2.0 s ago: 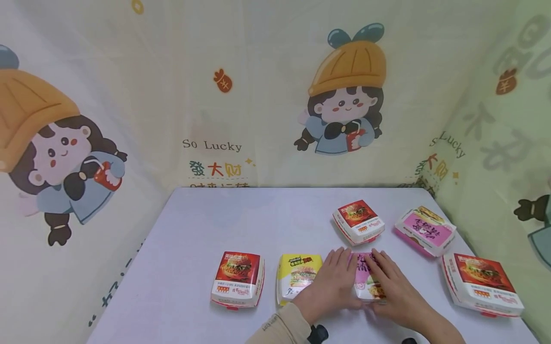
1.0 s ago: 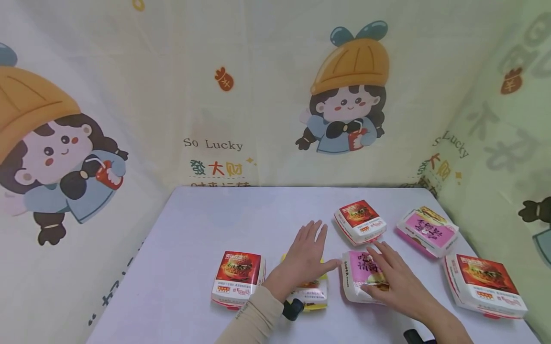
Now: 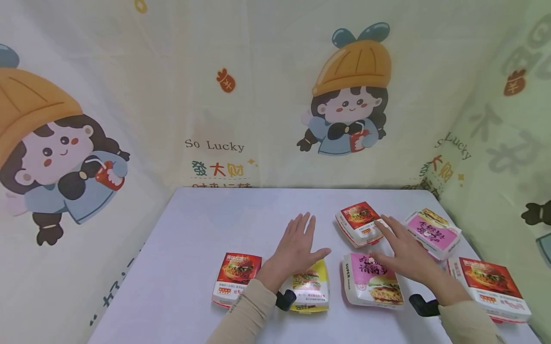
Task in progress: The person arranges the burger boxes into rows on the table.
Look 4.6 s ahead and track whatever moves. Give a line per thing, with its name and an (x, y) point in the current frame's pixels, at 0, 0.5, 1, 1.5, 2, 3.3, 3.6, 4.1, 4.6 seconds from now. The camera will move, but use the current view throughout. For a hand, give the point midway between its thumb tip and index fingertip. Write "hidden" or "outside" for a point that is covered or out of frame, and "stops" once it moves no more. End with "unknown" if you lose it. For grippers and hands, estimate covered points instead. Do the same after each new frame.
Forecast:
red and white burger box: (361, 224) (361, 224) (361, 224) (361, 224) (361, 223) (354, 221) (354, 222) (354, 223) (347, 219)
right hand: (374, 239) (373, 235) (375, 233) (373, 232) (369, 229) (357, 227) (356, 227) (356, 227) (349, 225)

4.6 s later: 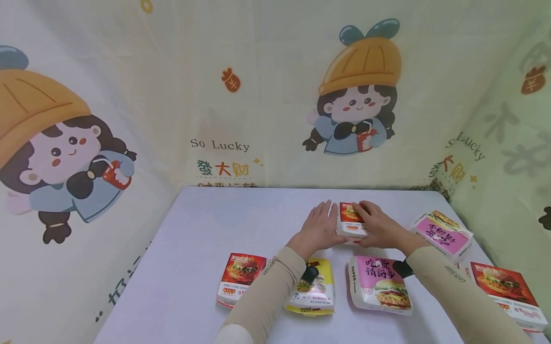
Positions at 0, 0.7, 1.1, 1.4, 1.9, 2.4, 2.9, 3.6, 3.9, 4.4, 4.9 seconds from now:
red and white burger box: (353, 221) (344, 219) (337, 219) (332, 220) (322, 222) (316, 221) (307, 221) (297, 222) (290, 223) (279, 226) (270, 227)
left hand: (343, 224) (332, 225) (328, 223) (328, 223) (321, 225) (315, 224) (306, 224) (296, 225) (288, 226) (278, 229) (266, 230)
right hand: (355, 227) (346, 223) (341, 223) (336, 225) (326, 227) (319, 227) (312, 227) (303, 228) (295, 228) (284, 231) (276, 232)

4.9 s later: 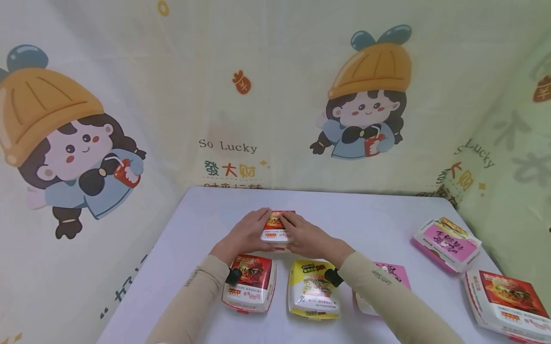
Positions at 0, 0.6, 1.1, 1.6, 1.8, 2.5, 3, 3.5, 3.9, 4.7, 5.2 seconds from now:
red and white burger box: (277, 228) (269, 231) (266, 232) stops
left hand: (273, 231) (264, 232) (261, 232) (257, 233) (256, 233) (256, 230) (263, 226) (275, 227) (285, 229) unknown
right hand: (282, 234) (275, 238) (273, 244) (272, 246) unknown

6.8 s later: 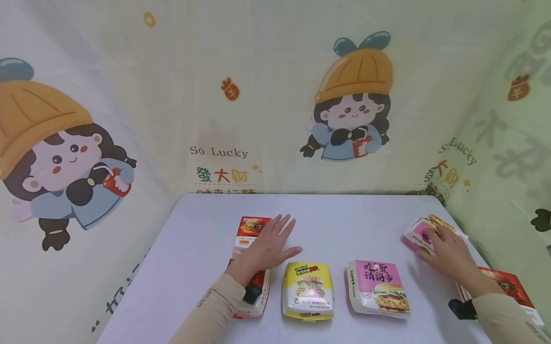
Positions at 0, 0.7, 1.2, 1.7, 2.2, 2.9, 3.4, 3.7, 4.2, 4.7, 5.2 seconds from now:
pink and white burger box: (435, 239) (432, 238) (430, 239) (425, 241) (421, 243) (412, 243) (408, 240) (406, 239) (402, 239) stops
right hand: (426, 245) (424, 245) (420, 242) (418, 240) (417, 239) (416, 239) (416, 239) (413, 242) (410, 246) (406, 243) (402, 242)

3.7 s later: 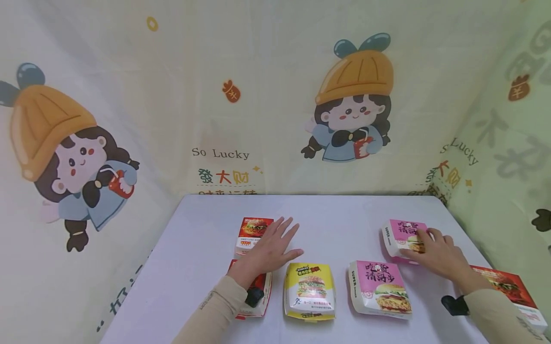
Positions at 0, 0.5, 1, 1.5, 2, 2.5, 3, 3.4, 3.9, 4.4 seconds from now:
pink and white burger box: (407, 239) (403, 239) (401, 239) (399, 238) (396, 239) (393, 239) (393, 238) (392, 230) (378, 226) (367, 226)
right hand: (414, 243) (411, 247) (407, 243) (403, 243) (402, 244) (399, 243) (399, 242) (397, 234) (383, 229) (371, 230)

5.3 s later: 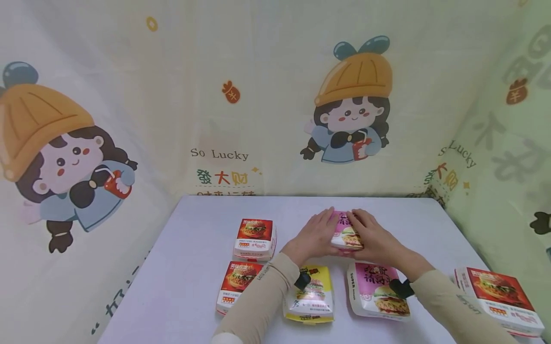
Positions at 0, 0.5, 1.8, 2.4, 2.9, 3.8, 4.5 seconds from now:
pink and white burger box: (347, 232) (336, 233) (317, 238) (312, 240) stops
left hand: (343, 235) (334, 236) (312, 238) (307, 241) (305, 242) (308, 238) (322, 233)
right hand: (348, 236) (338, 236) (322, 243) (320, 248) (319, 251) (323, 248) (352, 243)

